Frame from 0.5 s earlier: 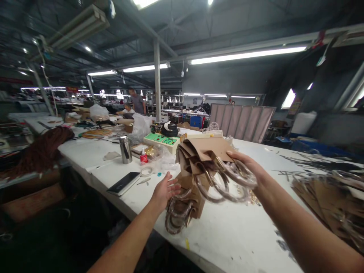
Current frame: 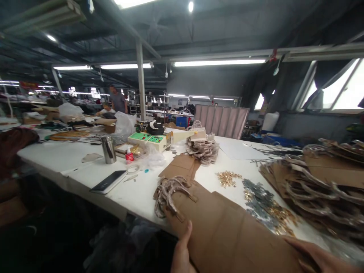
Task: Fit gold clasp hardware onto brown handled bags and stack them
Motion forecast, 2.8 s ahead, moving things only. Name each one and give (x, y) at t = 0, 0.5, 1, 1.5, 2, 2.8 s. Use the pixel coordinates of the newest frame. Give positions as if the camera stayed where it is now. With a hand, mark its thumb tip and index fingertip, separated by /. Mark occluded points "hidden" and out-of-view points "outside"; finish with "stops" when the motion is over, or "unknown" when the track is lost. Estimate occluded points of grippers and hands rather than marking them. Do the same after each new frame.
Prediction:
stack of brown handled bags: (227, 231) (230, 259) (231, 241) (254, 249) (239, 237) (243, 251)
left hand: (188, 221)/(196, 221) (209, 241)/(216, 242) unknown

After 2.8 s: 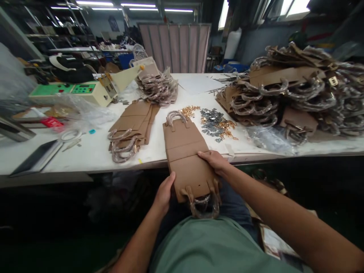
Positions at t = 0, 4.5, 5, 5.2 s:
stack of brown handled bags: (189, 159) (192, 140) (188, 147) (186, 150)
right hand: (197, 152)/(197, 154) (208, 140)/(205, 136) (233, 135)/(231, 137) (233, 137)/(233, 139)

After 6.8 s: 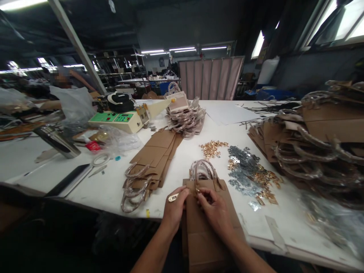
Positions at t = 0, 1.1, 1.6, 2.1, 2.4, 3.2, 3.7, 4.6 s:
stack of brown handled bags: (208, 226) (208, 230) (211, 230) (209, 231) (211, 231) (207, 218) (214, 219) (217, 214)
left hand: (189, 189)/(190, 187) (192, 187)/(194, 188) (190, 188)/(192, 188) (190, 190)/(191, 190) (192, 188)/(192, 188) (188, 190)/(191, 192) (192, 183)/(188, 182) (209, 183)/(212, 174)
right hand: (200, 195)/(198, 192) (197, 191)/(194, 192) (199, 192)/(196, 193) (198, 193)/(198, 192) (198, 193)/(197, 194) (194, 193)/(193, 191) (202, 192)/(205, 192) (260, 191)/(256, 197)

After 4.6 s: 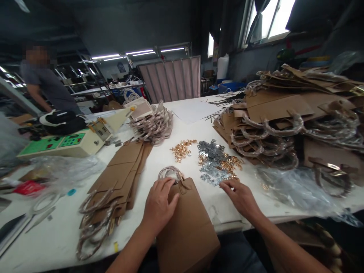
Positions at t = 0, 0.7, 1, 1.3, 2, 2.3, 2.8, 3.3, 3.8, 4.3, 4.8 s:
stack of brown handled bags: (185, 224) (180, 230) (178, 232) (181, 228) (185, 229) (185, 230) (187, 235) (188, 235) (188, 240) (188, 222) (187, 237)
small silver backing plate: (219, 184) (181, 202) (181, 203) hidden hidden hidden hidden hidden hidden hidden hidden
left hand: (175, 193)/(176, 182) (188, 188)/(188, 193) (196, 177)/(196, 187) (182, 180)/(185, 178) (188, 195)/(182, 184) (186, 198)/(179, 188) (186, 199)/(181, 189) (185, 194)/(180, 190) (187, 192)/(184, 191) (185, 191)/(181, 194) (186, 194)/(182, 195)
right hand: (221, 184)/(221, 189) (183, 202)/(186, 208) (185, 202)/(186, 207) (193, 184)/(191, 191) (192, 188)/(190, 190) (193, 187)/(192, 191) (193, 190)/(192, 192) (195, 194)/(193, 194) (198, 195)/(194, 197) (197, 194)/(192, 195) (194, 197)/(196, 191)

